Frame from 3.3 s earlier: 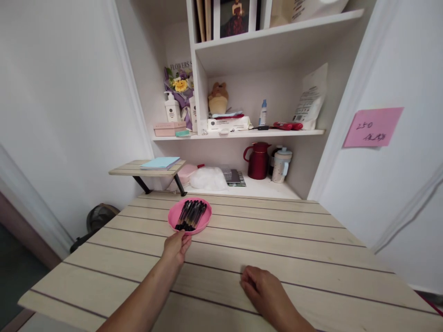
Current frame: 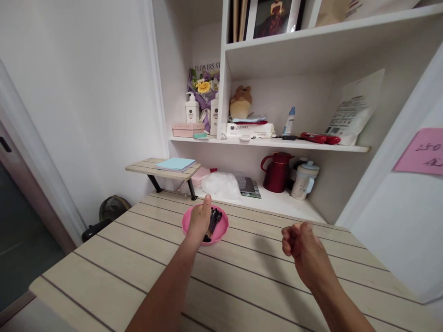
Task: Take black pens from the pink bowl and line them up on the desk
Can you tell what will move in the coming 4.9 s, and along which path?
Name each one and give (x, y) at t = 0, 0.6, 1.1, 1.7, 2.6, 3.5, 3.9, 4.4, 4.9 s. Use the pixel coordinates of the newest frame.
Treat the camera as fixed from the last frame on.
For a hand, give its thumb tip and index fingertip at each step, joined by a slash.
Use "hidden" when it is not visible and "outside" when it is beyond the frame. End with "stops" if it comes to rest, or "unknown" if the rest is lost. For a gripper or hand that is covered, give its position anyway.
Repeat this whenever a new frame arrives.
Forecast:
black pen: hidden hidden hidden (228, 234) (269, 283) stops
right hand: (304, 225)/(293, 237) (254, 280)/(265, 296) (258, 276)/(264, 293) (268, 270)/(268, 284) (279, 245)/(276, 255) (283, 246)/(272, 256) (275, 249)/(276, 258) (277, 250)/(271, 253) (277, 249)/(272, 254)

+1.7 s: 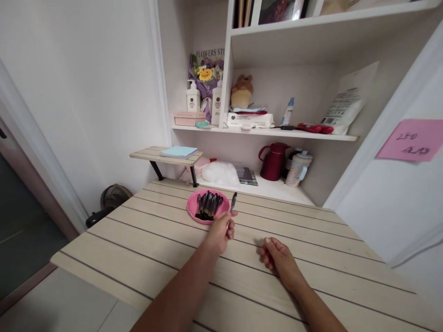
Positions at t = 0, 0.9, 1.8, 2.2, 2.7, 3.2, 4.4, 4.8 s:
black pen: (230, 211) (265, 250) (265, 248) (265, 250) stops
clear pen cap: hidden hidden hidden hidden hidden hidden (282, 235) (306, 221)
left hand: (232, 213)/(237, 216) (271, 241)/(271, 248) (272, 241)/(270, 242) (275, 243)/(269, 243) (271, 237)/(270, 243) stops
right hand: (265, 239)/(264, 251) (275, 220)/(272, 229) (278, 220)/(269, 229) (271, 223)/(272, 231) (274, 223)/(267, 226) (273, 222)/(268, 227) (279, 221)/(276, 223) (296, 216)/(296, 221)

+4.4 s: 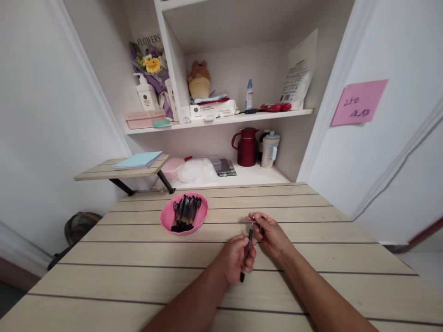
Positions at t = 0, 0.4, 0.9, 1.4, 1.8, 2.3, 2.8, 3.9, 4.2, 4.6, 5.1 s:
black pen: (246, 255) (249, 253) (252, 244) (253, 241) (254, 244) (254, 245) (256, 242) (308, 203) (306, 202) (309, 205) (309, 205)
clear pen cap: (261, 229) (282, 204) (303, 195) (310, 192) (310, 199) (309, 200) (314, 204) stops
left hand: (250, 240)/(255, 245) (250, 239)/(253, 242) (250, 237)/(254, 241) (251, 236)/(255, 242) (251, 236)/(256, 242) (252, 236)/(256, 241) (250, 234)/(250, 233) (252, 236)/(255, 233) (251, 236)/(254, 233) (251, 238)/(252, 234) (194, 214)/(190, 212)
right hand: (256, 215)/(254, 217) (272, 203)/(273, 207) (300, 195)/(301, 199) (306, 194)/(308, 194) (314, 203)/(313, 203) (308, 203)/(312, 202) (270, 240)/(279, 249) (314, 210)/(314, 211) (311, 209)/(313, 210) (289, 226)/(292, 230) (250, 254)/(251, 260)

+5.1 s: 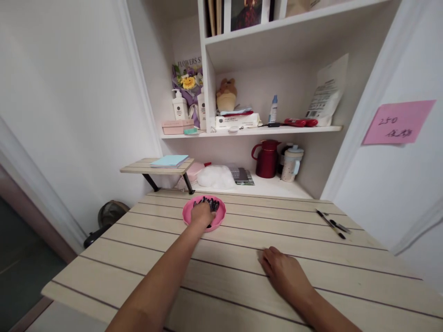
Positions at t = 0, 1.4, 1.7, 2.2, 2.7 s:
black pen: hidden (271, 251) (268, 263) (269, 265) (270, 267)
clear pen cap: hidden hidden hidden (297, 234) (306, 211)
left hand: (214, 213)/(210, 211) (277, 249)/(277, 251) (277, 254)/(275, 258) (277, 257)/(281, 257) (276, 258)/(282, 261)

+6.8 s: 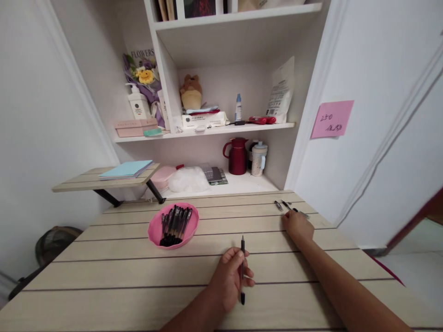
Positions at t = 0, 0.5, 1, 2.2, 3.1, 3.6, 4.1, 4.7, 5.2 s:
black pen: (243, 270) (244, 262) (250, 237) (277, 214) stops
black pen: hidden hidden hidden hidden hidden hidden (208, 221) (236, 253) (236, 268)
left hand: (242, 252)/(245, 255) (237, 248)/(241, 247) (231, 243)/(235, 238) (236, 246)/(240, 244) (178, 221)/(178, 221) (187, 224)/(183, 226) (209, 224)/(209, 223) (241, 253)/(238, 258) (242, 258)/(245, 257)
right hand: (284, 217)/(285, 220) (253, 257)/(262, 271) (259, 249)/(259, 252) (285, 223)/(288, 224) (221, 265)/(224, 269) (220, 267)/(223, 270) (232, 233)/(225, 244) (241, 228)/(236, 237) (256, 221)/(252, 225)

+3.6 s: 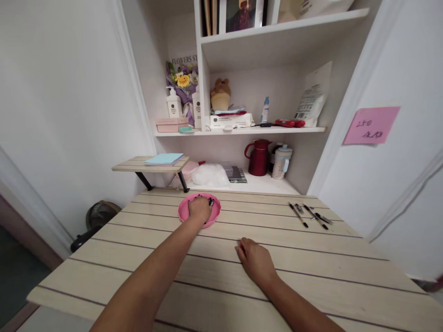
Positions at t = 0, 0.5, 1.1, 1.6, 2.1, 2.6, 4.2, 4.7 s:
black pen: hidden (232, 208) (256, 238) (255, 250) (254, 246) stops
clear pen cap: hidden hidden hidden (277, 221) (284, 207) (287, 203) (293, 203) (293, 203)
left hand: (211, 209)/(207, 211) (233, 210)/(232, 210) (260, 240)/(257, 243) (261, 242)/(264, 243) (262, 240)/(263, 242) (261, 240)/(264, 242) (258, 232)/(259, 240) (259, 232)/(259, 240)
right hand: (240, 248)/(241, 252) (253, 220)/(246, 229) (262, 217)/(256, 226) (276, 215)/(272, 218) (282, 213)/(282, 212) (288, 208)/(289, 207) unknown

